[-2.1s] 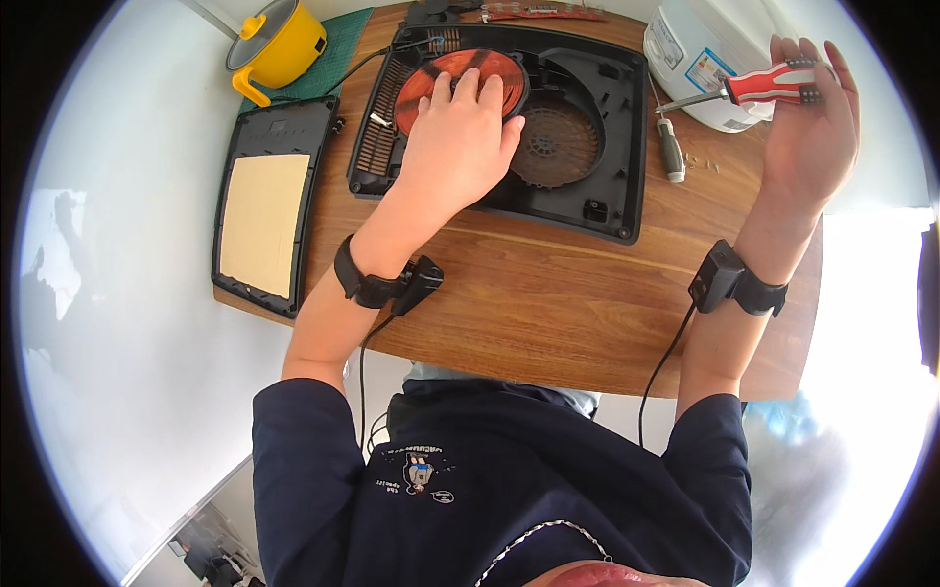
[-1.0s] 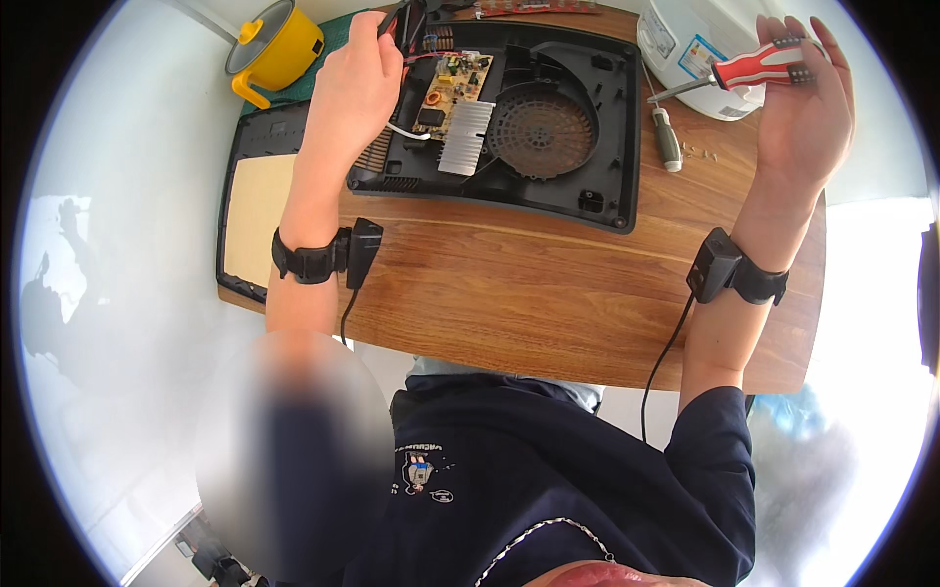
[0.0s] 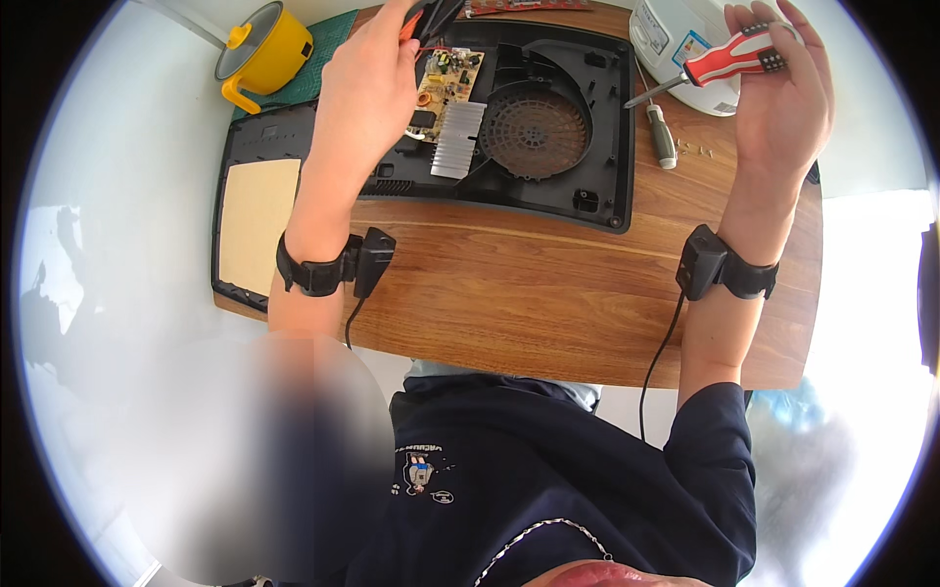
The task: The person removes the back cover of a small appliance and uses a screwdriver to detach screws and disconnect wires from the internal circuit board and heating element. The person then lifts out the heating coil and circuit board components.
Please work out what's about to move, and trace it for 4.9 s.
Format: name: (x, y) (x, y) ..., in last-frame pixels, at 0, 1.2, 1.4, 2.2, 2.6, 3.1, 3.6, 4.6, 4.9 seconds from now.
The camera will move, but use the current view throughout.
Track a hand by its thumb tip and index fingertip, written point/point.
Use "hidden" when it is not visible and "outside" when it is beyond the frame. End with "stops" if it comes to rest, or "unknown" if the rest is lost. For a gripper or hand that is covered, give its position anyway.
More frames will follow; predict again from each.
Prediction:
round copper heating coil: (433, 19) (512, 120) (515, 123) (503, 126) (477, 129) stops
red and white flag-pattern screwdriver: (718, 63) (640, 54) (626, 52) (563, 51) (466, 39) (268, 121) (296, 124) stops
left hand: (409, 41)/(416, 4) (502, 154)/(520, 120) (507, 165)/(514, 126) (472, 174)/(471, 127) (319, 98)/(323, 79) (306, 122)/(305, 114) (331, 120)/(332, 116) stops
right hand: (790, 35)/outside (694, 5)/outside outside outside outside (253, 106)/(259, 71) (290, 109)/(285, 83) unknown

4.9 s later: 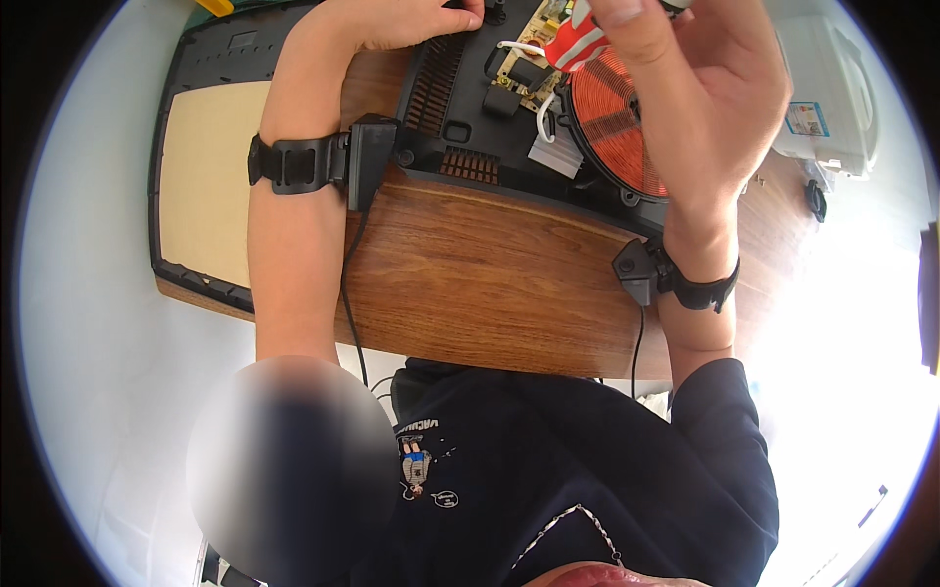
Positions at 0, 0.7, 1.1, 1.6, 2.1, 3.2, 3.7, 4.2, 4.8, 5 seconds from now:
round copper heating coil: (620, 114) (620, 114) (620, 114) (620, 114) (620, 114) (620, 114) (620, 114) (620, 114) (650, 98) (651, 101)
red and white flag-pattern screwdriver: (579, 40) (590, 43) (566, 38) (543, 33) (609, 34) (635, 22) (917, 260) hidden hidden hidden
left hand: (474, 23)/(471, 20) (481, 24)/(477, 20) (484, 33)/(478, 24) (470, 35)/(460, 26) (488, 31)/(480, 20) (482, 31)/(472, 19) (573, 16)/outside (706, 203)/(768, 69) (739, 247)/(785, 101) (757, 249)/(792, 112)
right hand: outside (602, 12)/outside (663, 14)/outside (575, 6)/outside (615, 20)/outside unknown

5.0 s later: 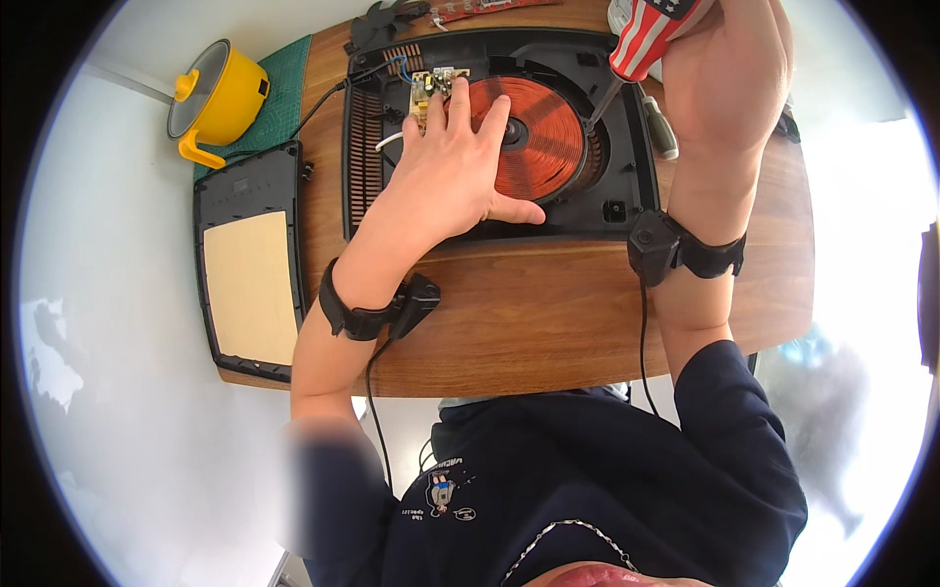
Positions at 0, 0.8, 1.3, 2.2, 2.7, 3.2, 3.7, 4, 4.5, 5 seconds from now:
round copper heating coil: (515, 136) (506, 131) (476, 83) (372, 79) (370, 77) (368, 88) (373, 90) (378, 92) (379, 97) (376, 99)
red and white flag-pattern screwdriver: (640, 44) (678, 40) (664, 55) (449, 24) (495, 38) hidden hidden hidden (417, 73) (424, 73)
left hand: (531, 218)/(497, 97) (519, 202)/(511, 80) (503, 153)/(450, 41) (360, 131)/(356, 64) (308, 141)/(320, 88) (304, 152)/(313, 92) (313, 146)/(320, 89) (321, 145)/(328, 85) (334, 135)/(331, 82) (340, 135)/(337, 80)

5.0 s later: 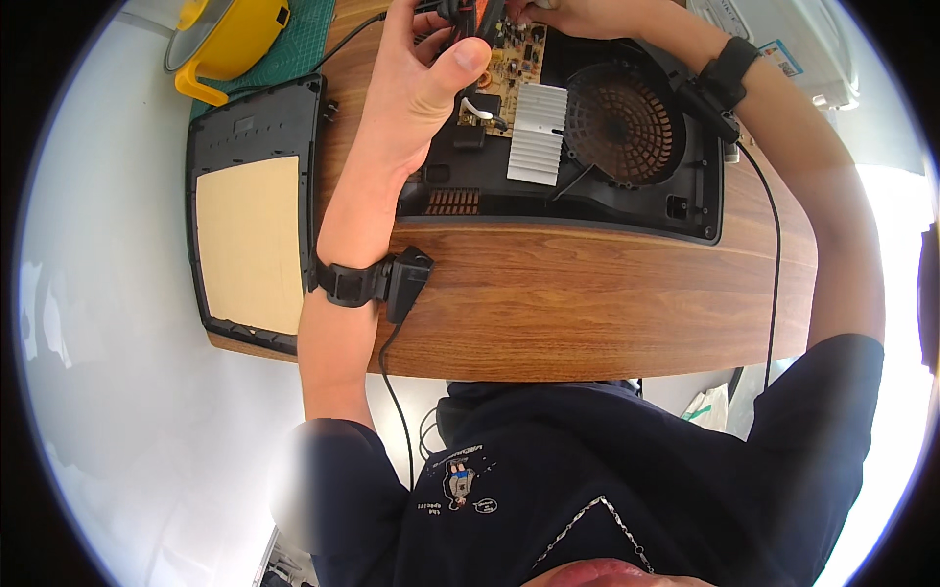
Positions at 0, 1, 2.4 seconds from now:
round copper heating coil: (477, 19) (429, 15) (512, 105)
red and white flag-pattern screwdriver: (545, 4) outside (726, 137)
left hand: (485, 40)/outside outside (657, 30)/(635, 6)
right hand: (536, 13)/(526, 12) (537, 2)/outside (684, 153)/(662, 134)

